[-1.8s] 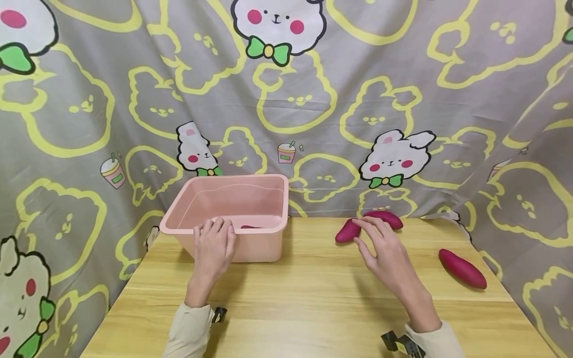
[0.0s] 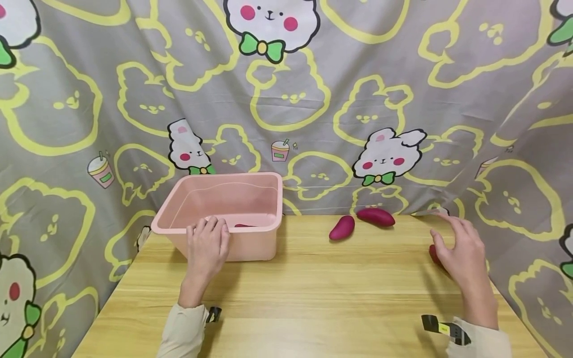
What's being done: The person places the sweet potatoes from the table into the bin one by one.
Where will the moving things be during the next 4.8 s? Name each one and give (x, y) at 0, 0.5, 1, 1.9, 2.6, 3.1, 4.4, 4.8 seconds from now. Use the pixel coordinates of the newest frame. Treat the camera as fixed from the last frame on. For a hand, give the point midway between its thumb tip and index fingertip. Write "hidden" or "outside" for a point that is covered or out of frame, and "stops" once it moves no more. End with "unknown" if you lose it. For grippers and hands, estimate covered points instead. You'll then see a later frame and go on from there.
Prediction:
long purple sweet potato: (450, 265) (450, 265) (450, 265) (453, 261) (451, 262) (450, 261) (446, 243) (444, 237)
right hand: (439, 225) (450, 232) (451, 240) (446, 252) (443, 256) (444, 254) (442, 238) (442, 233)

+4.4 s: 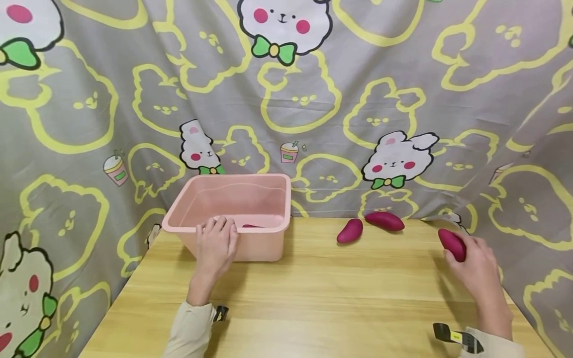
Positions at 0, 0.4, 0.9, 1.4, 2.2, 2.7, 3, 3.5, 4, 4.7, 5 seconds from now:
long purple sweet potato: (458, 250) (456, 243) (449, 240) (443, 236) (427, 232) (416, 231) (407, 231) (393, 231) (378, 228) (363, 222) (354, 219)
right hand: (454, 244) (454, 238) (448, 234) (441, 231) (425, 229) (411, 228) (402, 228) (387, 229) (374, 225) (358, 220) (349, 217)

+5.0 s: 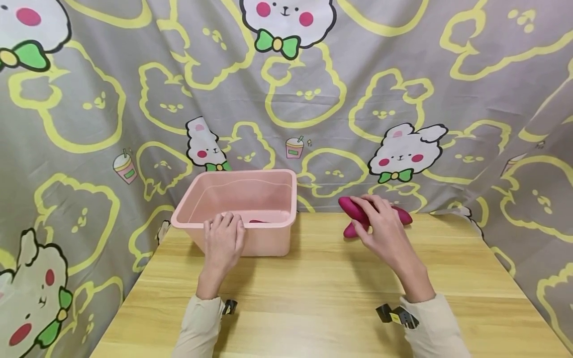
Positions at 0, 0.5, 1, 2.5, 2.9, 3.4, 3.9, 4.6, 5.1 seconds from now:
long purple sweet potato: (360, 214) (340, 208) (318, 203) (271, 208) (267, 209) (264, 211) (266, 215) (269, 221) (269, 221)
right hand: (355, 212) (335, 207) (313, 203) (266, 206) (263, 207) (259, 209) (261, 210) (276, 210) (300, 209)

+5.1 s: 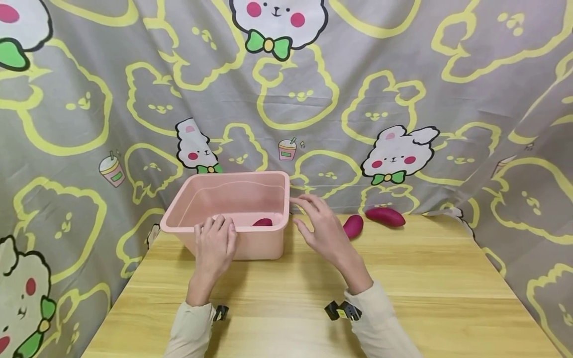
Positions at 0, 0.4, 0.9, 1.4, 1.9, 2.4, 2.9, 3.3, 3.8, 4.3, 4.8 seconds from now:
right hand: (293, 212) (312, 214) (331, 215) (343, 217) (346, 224) (346, 230) (347, 234) (349, 234) (345, 230) (346, 226) (347, 224)

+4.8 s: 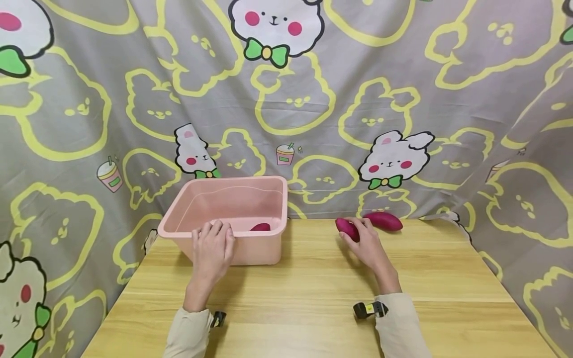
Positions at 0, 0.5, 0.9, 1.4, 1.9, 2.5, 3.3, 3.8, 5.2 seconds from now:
short purple sweet potato: (348, 230) (350, 226) (350, 224) (351, 220) (352, 217) (352, 214) (353, 210) (349, 210) (319, 214)
right hand: (345, 227) (346, 224) (347, 221) (348, 217) (347, 214) (347, 212) (348, 209) (344, 210) (314, 215)

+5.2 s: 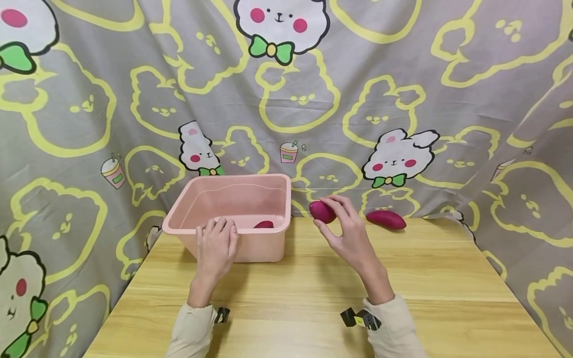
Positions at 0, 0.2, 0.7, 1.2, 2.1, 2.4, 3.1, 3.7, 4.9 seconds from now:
short purple sweet potato: (323, 212) (317, 211) (300, 207) (285, 208) (268, 213) (267, 214) (265, 216) (265, 217) (242, 217)
right hand: (318, 213) (311, 212) (296, 208) (280, 209) (262, 213) (261, 214) (259, 215) (260, 217) (275, 215)

